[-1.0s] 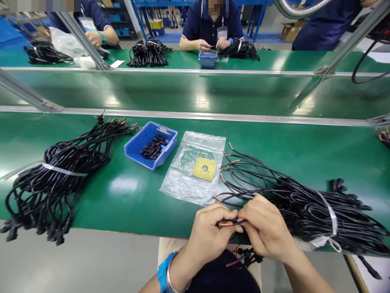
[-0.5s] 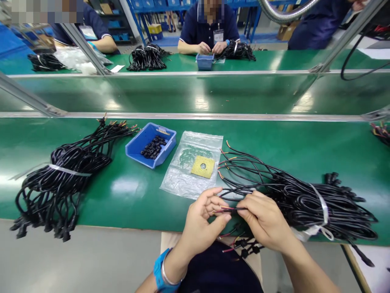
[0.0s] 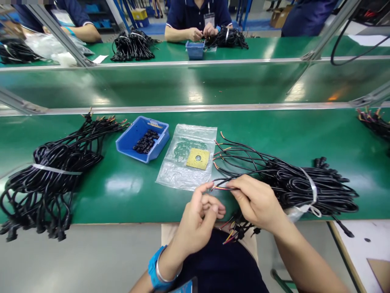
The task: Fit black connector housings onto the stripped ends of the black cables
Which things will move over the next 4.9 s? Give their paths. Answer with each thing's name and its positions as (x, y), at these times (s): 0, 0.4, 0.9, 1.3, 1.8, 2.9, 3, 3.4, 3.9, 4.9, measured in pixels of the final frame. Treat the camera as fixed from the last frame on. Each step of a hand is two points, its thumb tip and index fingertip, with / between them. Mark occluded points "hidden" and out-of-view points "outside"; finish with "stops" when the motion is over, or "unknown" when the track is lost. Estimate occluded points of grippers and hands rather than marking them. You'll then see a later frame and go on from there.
black cable with stripped ends: (235, 189) (224, 201) (221, 194) (222, 194) (229, 188) (228, 188) (229, 187) (227, 190) (234, 197) (232, 197)
black connector housing: hidden hidden hidden (153, 139) (199, 156) (208, 188) (208, 188) (211, 190) (224, 198) (224, 198)
left hand: (217, 208)/(214, 187) (144, 165)/(141, 156) (157, 139)/(159, 136) (153, 138)/(141, 139) (196, 159)/(203, 152) (210, 191)/(207, 183) (209, 192)/(207, 183) (213, 194)/(211, 187) (222, 201)/(225, 195) (224, 199)/(225, 197)
right hand: (233, 189)/(225, 189) (226, 201)/(229, 207) (222, 195)/(219, 199) (223, 194)/(220, 196) (236, 190)/(230, 188) (231, 190)/(228, 190) (231, 189)/(228, 190) (229, 191)/(227, 192) (236, 198)/(233, 199) (234, 197)/(230, 198)

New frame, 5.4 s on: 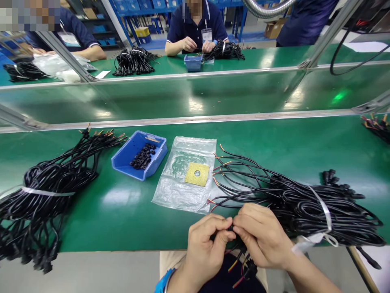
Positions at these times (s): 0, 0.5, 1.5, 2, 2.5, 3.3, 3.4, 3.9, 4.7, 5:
black cable with stripped ends: (235, 228) (238, 226) (244, 232) (246, 251) hidden hidden hidden hidden hidden hidden
black cable with stripped ends: hidden hidden (229, 208) (229, 208) (224, 230) (221, 225) (221, 225) (221, 225) stops
black connector housing: (230, 228) (231, 226) (237, 232) hidden hidden hidden hidden hidden hidden hidden
left hand: (230, 229)/(235, 228) (231, 228)/(232, 226) (234, 240)/(230, 212) (244, 267)/(246, 261) (208, 264)/(214, 266) (154, 154)/(153, 150) (155, 151)/(152, 147) (156, 147)/(153, 143) (160, 145)/(159, 145) (147, 143)/(148, 144)
right hand: (238, 225)/(240, 236) (242, 225)/(238, 231) (245, 229)/(240, 231) (247, 241)/(239, 241) (226, 226)/(227, 233) (228, 224)/(216, 223) (228, 224)/(216, 222) (228, 224)/(217, 222) stops

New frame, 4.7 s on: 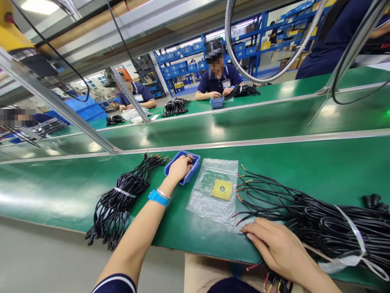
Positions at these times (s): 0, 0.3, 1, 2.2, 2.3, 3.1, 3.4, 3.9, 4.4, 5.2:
black cable with stripped ends: (247, 232) (248, 232) (258, 225) (256, 223) (256, 223) (257, 225) (258, 231) (268, 237) (266, 241) (264, 240)
black connector housing: hidden (186, 163) hidden (237, 217) (237, 216) (241, 222) (252, 231) (259, 237) (261, 241) (260, 242)
left hand: (193, 164)/(192, 164) (185, 162)/(186, 162) (224, 190)/(231, 186) (237, 218)/(234, 215) (237, 218)/(234, 214) (241, 226)/(239, 221) (252, 235)/(251, 229) (260, 241)/(256, 237) (265, 245)/(263, 249) (264, 245)/(263, 247)
right hand: (252, 233)/(244, 232) (253, 232)/(245, 232) (261, 228)/(256, 226) (262, 229)/(257, 227) (262, 229)/(257, 227) (262, 227)/(257, 227) (262, 234)/(255, 232) (273, 240)/(268, 238) (267, 240)/(265, 245) (268, 239)/(264, 243)

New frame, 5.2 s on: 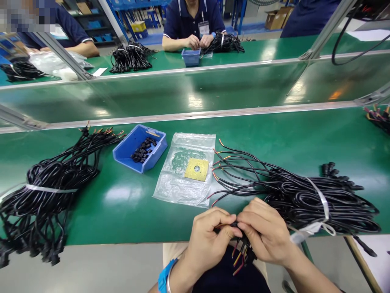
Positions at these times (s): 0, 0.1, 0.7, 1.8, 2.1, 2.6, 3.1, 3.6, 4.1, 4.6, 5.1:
black cable with stripped ends: (239, 225) (240, 224) (240, 224) (252, 262) hidden hidden hidden hidden hidden hidden hidden
black cable with stripped ends: (225, 193) (225, 193) (225, 193) (233, 194) (226, 212) (226, 217) (231, 219) (232, 217) (242, 213) (244, 216) (242, 218)
black connector housing: hidden hidden hidden hidden hidden hidden hidden (202, 168) (208, 175) (216, 213) (221, 215)
left hand: (238, 227)/(237, 230) (239, 227)/(238, 232) (242, 228)/(241, 228) (246, 269)/(258, 269) (228, 244)/(234, 247) (129, 160)/(135, 158) (144, 150)/(149, 146) (196, 171)/(207, 167) (204, 182)/(214, 169) (219, 217)/(216, 207) (223, 221)/(221, 212)
right hand: (242, 221)/(239, 226) (242, 221)/(238, 225) (242, 219)/(237, 224) (235, 204)/(230, 198) (229, 214)/(223, 213) (230, 218)/(224, 219) (237, 220)/(230, 219) (236, 217)/(229, 218) (244, 213)/(239, 211) (243, 213)/(240, 213) (240, 214)/(235, 214)

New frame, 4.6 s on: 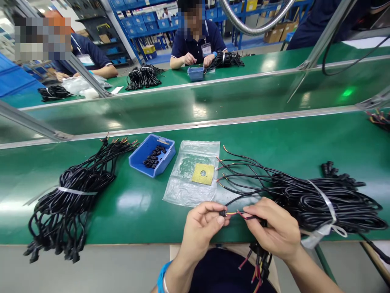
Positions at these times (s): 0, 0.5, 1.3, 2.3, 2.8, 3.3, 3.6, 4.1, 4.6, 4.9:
black cable with stripped ends: (241, 197) (241, 197) (241, 197) (241, 197) (241, 197) (241, 197) (241, 197) (241, 197) (233, 208) (231, 211)
black connector housing: (222, 213) (227, 215) (235, 219) (237, 220) (236, 219) (238, 216) (238, 218) (239, 216) hidden hidden
left hand: (225, 217)/(222, 208) (229, 221)/(227, 212) (235, 221)/(239, 219) (238, 222)/(240, 225) (237, 222)/(238, 220) (238, 221)/(236, 225) (241, 221)/(240, 225) (235, 224)/(231, 210) (257, 283)/(272, 277) (154, 171)/(165, 165)
right hand: (248, 213)/(245, 212) (246, 214)/(241, 214) (249, 217)/(245, 219) (245, 218)/(241, 220) (246, 217)/(245, 221) (247, 214)/(245, 219) (246, 215)/(245, 221) (246, 214)/(246, 221) (235, 213)/(230, 215) (233, 217)/(230, 217)

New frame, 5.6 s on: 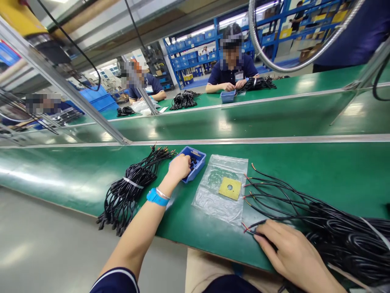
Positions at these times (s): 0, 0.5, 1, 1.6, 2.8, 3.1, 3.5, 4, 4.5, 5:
black cable with stripped ends: (256, 232) (256, 232) (257, 232) (262, 230) (270, 227) (269, 228) (270, 227) (272, 229) stops
black connector housing: hidden (189, 158) (211, 174) hidden (246, 221) stops
left hand: (193, 165)/(190, 162) (193, 159)/(192, 158) (213, 176)/(216, 172) (235, 188)/(239, 191) (250, 224)/(247, 219) (249, 222)/(247, 217) (249, 224)/(247, 219) stops
right hand: (260, 234)/(257, 235) (262, 234)/(259, 236) (261, 233)/(257, 235) (266, 232)/(261, 229) (275, 230)/(270, 226) (274, 232)/(270, 229) stops

